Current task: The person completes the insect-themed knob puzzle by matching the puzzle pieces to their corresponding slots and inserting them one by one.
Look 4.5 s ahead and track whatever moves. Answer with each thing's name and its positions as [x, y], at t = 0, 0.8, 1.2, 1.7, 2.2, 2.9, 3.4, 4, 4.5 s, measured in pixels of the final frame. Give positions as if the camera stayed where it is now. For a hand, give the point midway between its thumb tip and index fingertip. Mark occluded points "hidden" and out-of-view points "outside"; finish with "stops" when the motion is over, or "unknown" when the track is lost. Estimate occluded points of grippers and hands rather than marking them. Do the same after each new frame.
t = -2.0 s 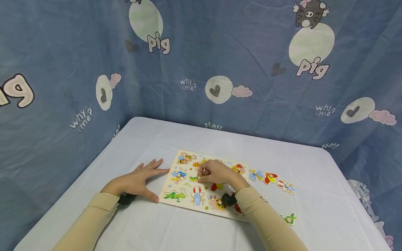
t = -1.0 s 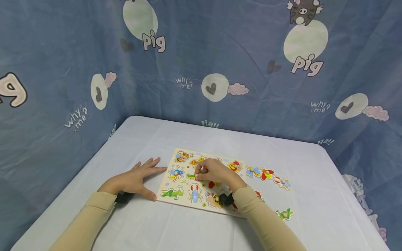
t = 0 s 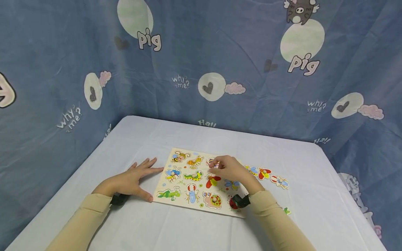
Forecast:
red-winged insect puzzle piece: [264, 174] [264, 174] [264, 174] [264, 174] [264, 174] [264, 174] [264, 173] [261, 170] [253, 168]
right hand: [204, 169] [240, 160] [253, 160] [261, 165] [258, 171] [257, 173] [258, 172] [255, 169] [247, 166]

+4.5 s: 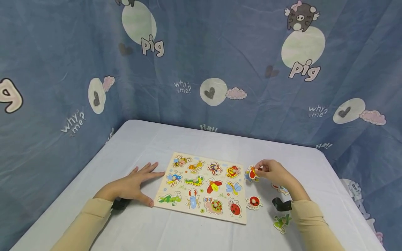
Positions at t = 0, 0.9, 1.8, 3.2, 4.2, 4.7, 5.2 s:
red-winged insect puzzle piece: [254, 173] [239, 173] [227, 175] [214, 181] [213, 186] stops
right hand: [248, 171] [234, 172] [222, 173] [210, 179] [208, 185] stops

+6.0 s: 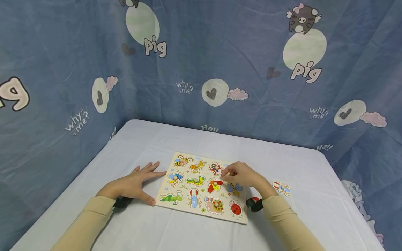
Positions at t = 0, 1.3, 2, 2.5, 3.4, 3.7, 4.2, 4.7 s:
right hand: [216, 178] [244, 175] [250, 177] [246, 177] [246, 175] [249, 176] [252, 177] [254, 179]

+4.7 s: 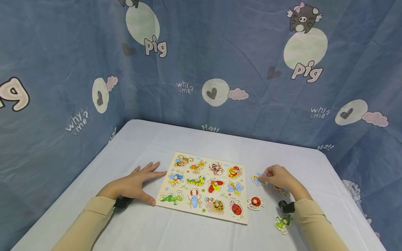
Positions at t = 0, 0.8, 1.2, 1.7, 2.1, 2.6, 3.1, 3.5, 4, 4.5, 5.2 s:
blue butterfly puzzle piece: [259, 179] [258, 180] [257, 178] [250, 178] [245, 180] [240, 185] [235, 186] stops
right hand: [255, 179] [254, 180] [253, 177] [246, 178] [242, 180] [236, 184] [232, 187] [231, 187] [232, 186] [230, 188] [229, 189]

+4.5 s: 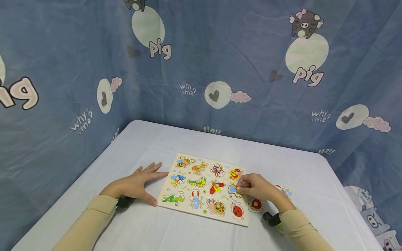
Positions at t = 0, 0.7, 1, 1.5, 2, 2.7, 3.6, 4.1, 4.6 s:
right hand: [231, 189] [231, 191] [231, 191] [238, 188] [261, 199] [277, 222] [278, 224] [276, 219] [275, 219]

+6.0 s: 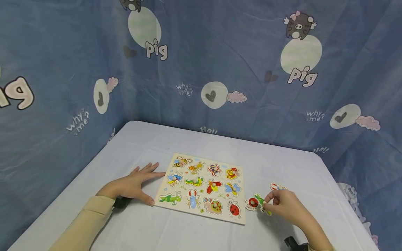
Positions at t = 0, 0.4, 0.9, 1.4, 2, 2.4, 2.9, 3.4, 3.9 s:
green mantis puzzle piece: [263, 204] [248, 195] [227, 188] [207, 184] [183, 189] [171, 196] [167, 198] stops
right hand: [257, 204] [243, 198] [225, 189] [206, 186] [182, 189] [170, 195] [167, 197] stops

